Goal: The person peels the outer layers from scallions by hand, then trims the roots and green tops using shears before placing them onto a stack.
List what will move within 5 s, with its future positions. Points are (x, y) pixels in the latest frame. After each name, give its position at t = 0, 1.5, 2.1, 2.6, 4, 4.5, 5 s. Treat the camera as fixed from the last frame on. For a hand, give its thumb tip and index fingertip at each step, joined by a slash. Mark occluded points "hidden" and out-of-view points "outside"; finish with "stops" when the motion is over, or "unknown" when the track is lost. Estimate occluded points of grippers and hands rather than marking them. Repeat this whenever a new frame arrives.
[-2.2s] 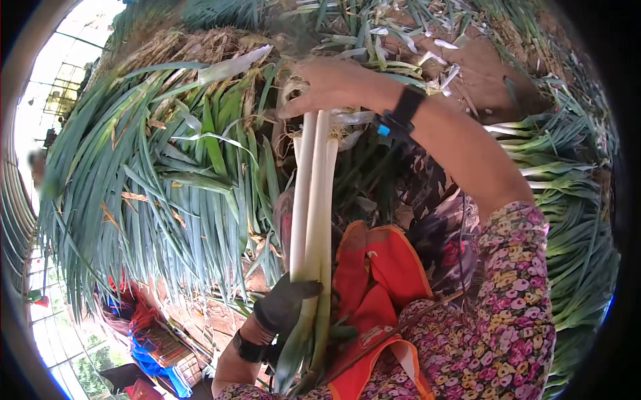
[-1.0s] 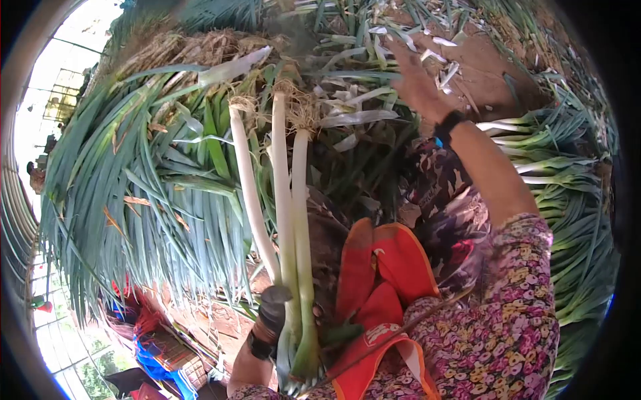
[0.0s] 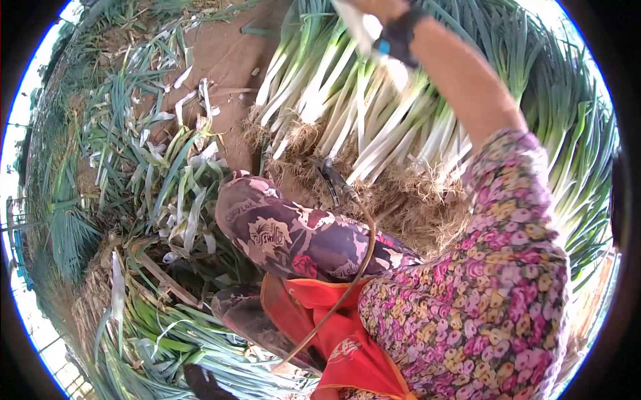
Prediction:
metal nozzle tool with hose: (330, 177) (295, 188) (274, 185) hidden (180, 318) (185, 310) (193, 319)
thick scallion: hidden hidden hidden hidden (181, 326) (184, 312) (189, 312)
left hand: (193, 370)/(188, 362) (193, 346)/(187, 339) (161, 289)/(152, 294) (165, 289)/(154, 292) (205, 324)/(190, 331) (193, 312)/(183, 317) (193, 313)/(188, 316)
right hand: (320, 7)/outside (301, 207)/(296, 205) (266, 204)/(261, 206) (269, 204)/(275, 210) (189, 328)/(204, 321) (193, 320)/(207, 311) (205, 330)/(215, 312)

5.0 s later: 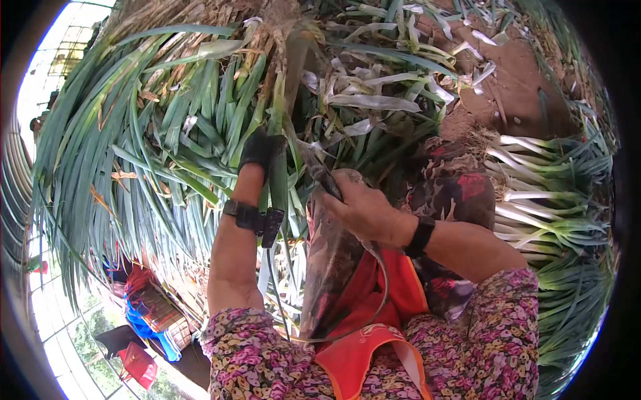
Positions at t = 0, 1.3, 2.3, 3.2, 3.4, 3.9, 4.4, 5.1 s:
metal nozzle tool with hose: (319, 171) (311, 132) (297, 150) (301, 226) (297, 199) (308, 199) (329, 243) (290, 178)
thick scallion: (275, 135) (282, 188) (279, 204) (252, 203) (255, 200) (266, 188) (277, 179) (264, 175)
left hand: (279, 142)/(267, 134) (285, 214)/(285, 201) (286, 235)/(277, 212) (252, 217)/(259, 203) (259, 219)/(263, 201) (267, 200)/(273, 195) (270, 188)/(278, 185) (278, 190)/(255, 179)
right hand: (320, 200)/(336, 192) (309, 153)/(324, 161) (296, 163)/(312, 173) (313, 253)/(321, 240) (302, 226)/(313, 220) (315, 227)/(328, 228) (337, 271)/(348, 253) (293, 201)/(313, 187)

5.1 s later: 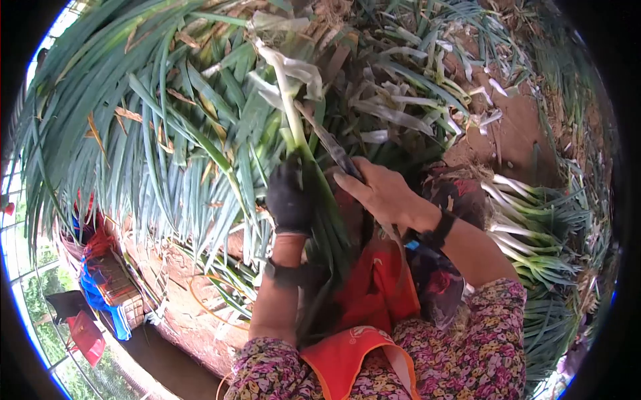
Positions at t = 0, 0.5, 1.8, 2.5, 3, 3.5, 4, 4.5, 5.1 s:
metal nozzle tool with hose: (339, 155) (292, 77) (352, 137) (334, 150) (331, 142) (324, 140) (324, 162) (313, 153) (508, 123)
thick scallion: (302, 148) (303, 152) (398, 206) stops
slender scallion: hidden hidden (277, 109) (282, 107) (288, 118) (290, 164) (286, 186) (289, 216) (409, 58)
left hand: (310, 167)/(287, 151) (315, 172)/(293, 147) (283, 138)/(277, 130) (291, 118)/(272, 113) (295, 133)/(294, 125) (301, 177)/(299, 168) (292, 197)/(294, 187) (294, 233)/(296, 218) (404, 95)/(399, 63)
right hand: (342, 177)/(353, 171) (287, 100)/(299, 100) (359, 159)/(357, 177) (336, 171)/(338, 179) (331, 158)/(332, 175) (323, 154)/(328, 171) (325, 179)/(331, 193) (309, 168)/(318, 183) (517, 131)/(482, 101)

